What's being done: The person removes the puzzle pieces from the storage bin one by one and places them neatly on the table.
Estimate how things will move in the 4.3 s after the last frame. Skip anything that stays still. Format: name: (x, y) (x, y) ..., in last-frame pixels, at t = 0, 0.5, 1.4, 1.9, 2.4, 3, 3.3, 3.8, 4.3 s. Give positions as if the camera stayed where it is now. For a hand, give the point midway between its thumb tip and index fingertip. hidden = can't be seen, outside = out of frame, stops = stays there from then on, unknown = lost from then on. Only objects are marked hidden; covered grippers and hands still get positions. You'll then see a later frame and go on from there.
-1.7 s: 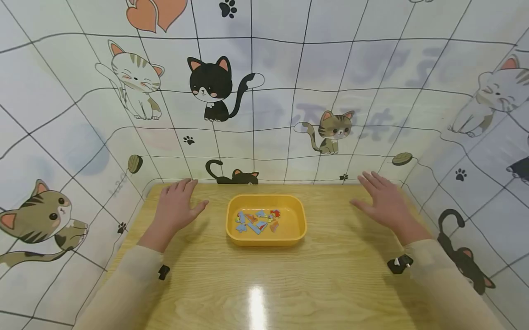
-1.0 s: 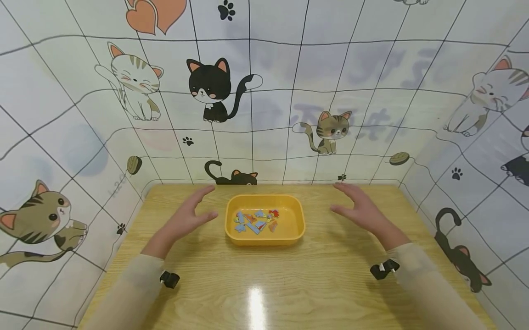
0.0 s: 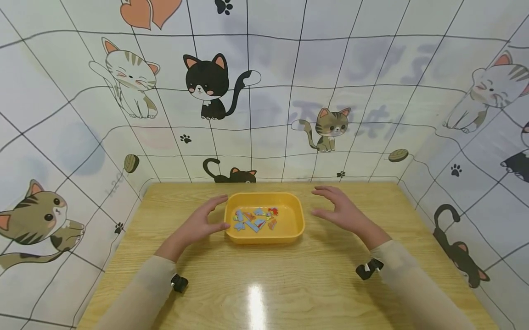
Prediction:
right hand: (316, 203) (309, 201) (277, 220) (275, 227) stops

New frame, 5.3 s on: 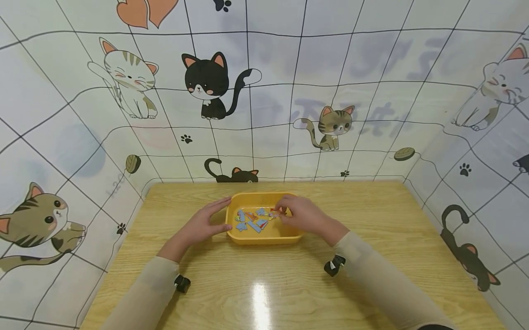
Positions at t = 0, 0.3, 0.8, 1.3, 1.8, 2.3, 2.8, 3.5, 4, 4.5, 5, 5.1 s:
small orange puzzle piece: (279, 214) (288, 209) (302, 201) (314, 202) (316, 208) (316, 211) (316, 211) hidden hidden hidden hidden hidden
right hand: (282, 215) (288, 210) (303, 202) (314, 203) (317, 208) (318, 212) (318, 211) (308, 203) (287, 207) (278, 210) (276, 212) (276, 213)

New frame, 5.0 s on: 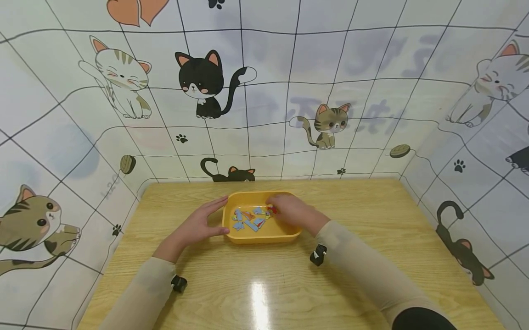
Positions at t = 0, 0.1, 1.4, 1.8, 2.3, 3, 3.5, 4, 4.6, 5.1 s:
red and yellow puzzle piece: (272, 210) (272, 210) (274, 210) (277, 207) (283, 204) (301, 200) (314, 202) (323, 205) (324, 208) (322, 210)
right hand: (273, 210) (273, 212) (277, 215) (278, 208) (282, 205) (300, 201) (313, 203) (322, 205) (324, 208) (322, 211)

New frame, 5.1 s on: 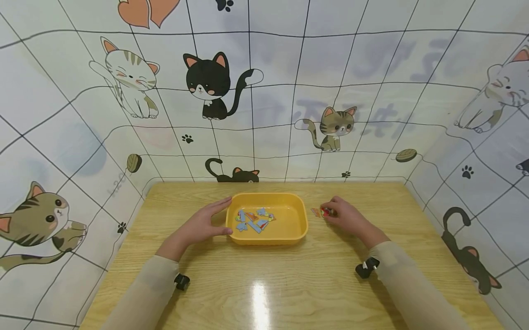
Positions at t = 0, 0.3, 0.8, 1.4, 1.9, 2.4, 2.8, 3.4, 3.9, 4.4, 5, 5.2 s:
right hand: (326, 214) (326, 214) (327, 214) (320, 208) (310, 205) (294, 208) (282, 211) (271, 214) (270, 215) (269, 217) stops

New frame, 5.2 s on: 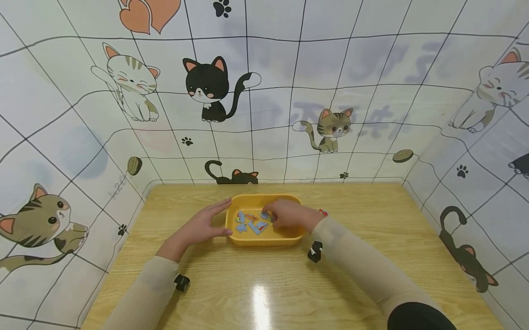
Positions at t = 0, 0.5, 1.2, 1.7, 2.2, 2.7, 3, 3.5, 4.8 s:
blue and yellow puzzle piece: (268, 216) (269, 218) (271, 218) (272, 219) (273, 216) (281, 208) (289, 205) (307, 204) (335, 211)
right hand: (272, 219) (271, 219) (272, 220) (273, 221) (274, 220) (283, 210) (291, 208) (309, 206) (337, 212)

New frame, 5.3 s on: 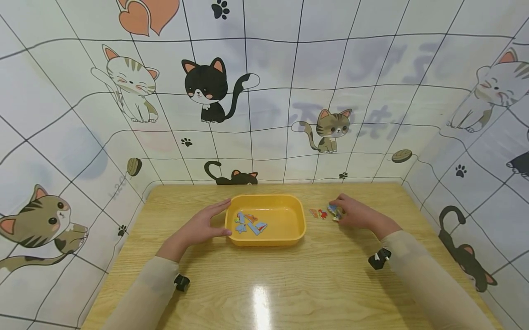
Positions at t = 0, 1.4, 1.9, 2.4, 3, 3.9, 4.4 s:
right hand: (337, 212) (336, 211) (325, 206) (298, 208) (273, 219) (265, 228) (263, 229)

